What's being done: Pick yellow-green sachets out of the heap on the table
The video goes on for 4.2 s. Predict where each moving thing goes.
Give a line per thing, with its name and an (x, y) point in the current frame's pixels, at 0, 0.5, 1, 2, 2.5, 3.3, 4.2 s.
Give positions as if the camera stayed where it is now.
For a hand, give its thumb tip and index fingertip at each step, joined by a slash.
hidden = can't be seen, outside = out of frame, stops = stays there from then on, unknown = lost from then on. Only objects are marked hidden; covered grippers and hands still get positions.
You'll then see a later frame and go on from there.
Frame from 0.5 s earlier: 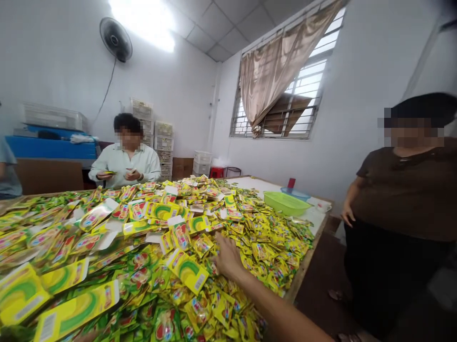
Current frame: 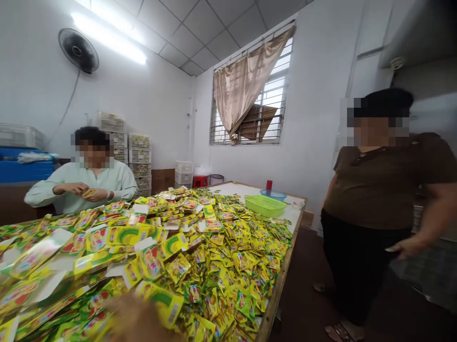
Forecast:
yellow sachet: hidden outside outside outside outside (101, 330) outside
right hand: (98, 340)/(100, 304) outside outside outside outside (88, 334)/(93, 326) outside

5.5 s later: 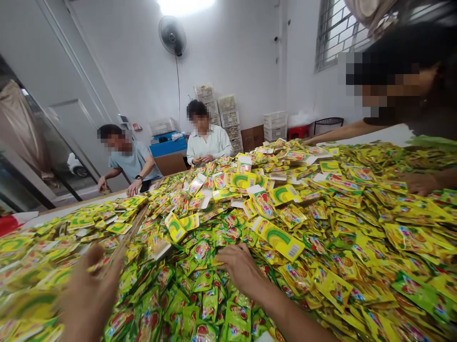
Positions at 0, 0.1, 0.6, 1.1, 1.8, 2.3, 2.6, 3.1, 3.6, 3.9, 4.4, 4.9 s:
yellow sachet: hidden hidden (221, 257) (212, 276) (214, 272) (223, 259) (219, 265) (227, 252) (225, 252) (233, 241) (231, 253) (223, 257)
yellow carton with green arc: (158, 245) (158, 245) (158, 245) (158, 245) (158, 245) (177, 254) (192, 262) (210, 259) (195, 265) (209, 274) (205, 283) (208, 287)
left hand: (144, 256)/(135, 252) (176, 271)/(173, 259) (207, 266)/(207, 271) (203, 268)/(207, 269) (205, 268)/(201, 270) (159, 245)/(161, 246) (180, 237)/(180, 249) (203, 255)/(203, 249) (203, 263)/(202, 257) (216, 281)/(214, 270) (210, 276)/(212, 271) (213, 275)/(213, 271)
right hand: (224, 265)/(217, 267) (225, 254)/(221, 263) (222, 254)/(217, 241) (211, 270)/(214, 264) (204, 270)/(208, 270) (213, 259)/(216, 250) (209, 267)/(209, 265) (214, 255)/(214, 248) (215, 254)/(214, 248) (226, 243)/(225, 239) (222, 260)/(221, 254) (225, 267)/(220, 253)

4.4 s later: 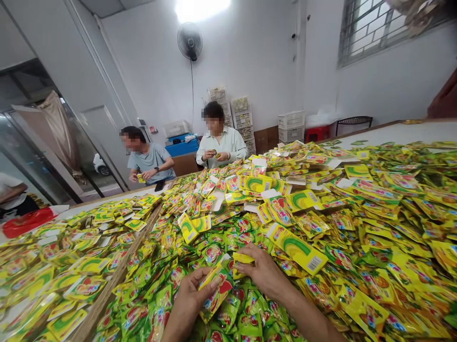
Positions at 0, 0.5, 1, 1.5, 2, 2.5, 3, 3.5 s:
yellow sachet: (243, 258) (235, 262) (229, 266) hidden hidden hidden hidden hidden
yellow carton with green arc: (216, 288) (219, 292) (219, 297) (219, 295) (217, 294) (226, 301) (209, 281) hidden
yellow carton with green arc: (297, 249) (297, 249) (297, 249) (297, 249) (297, 249) (297, 249) (297, 249) (265, 245)
left hand: (222, 281)/(223, 276) (224, 281)/(224, 276) (220, 278)/(221, 274) (221, 275)/(220, 274) (219, 274)/(216, 265) (236, 293)/(233, 285) (213, 276)/(208, 268) (191, 257)/(179, 247)
right hand: (234, 266)/(233, 259) (236, 273)/(232, 258) (232, 272)/(228, 255) (232, 270)/(226, 257) (225, 286)/(220, 259) (230, 286)/(225, 257) (238, 255)/(236, 244) (261, 235)/(261, 228)

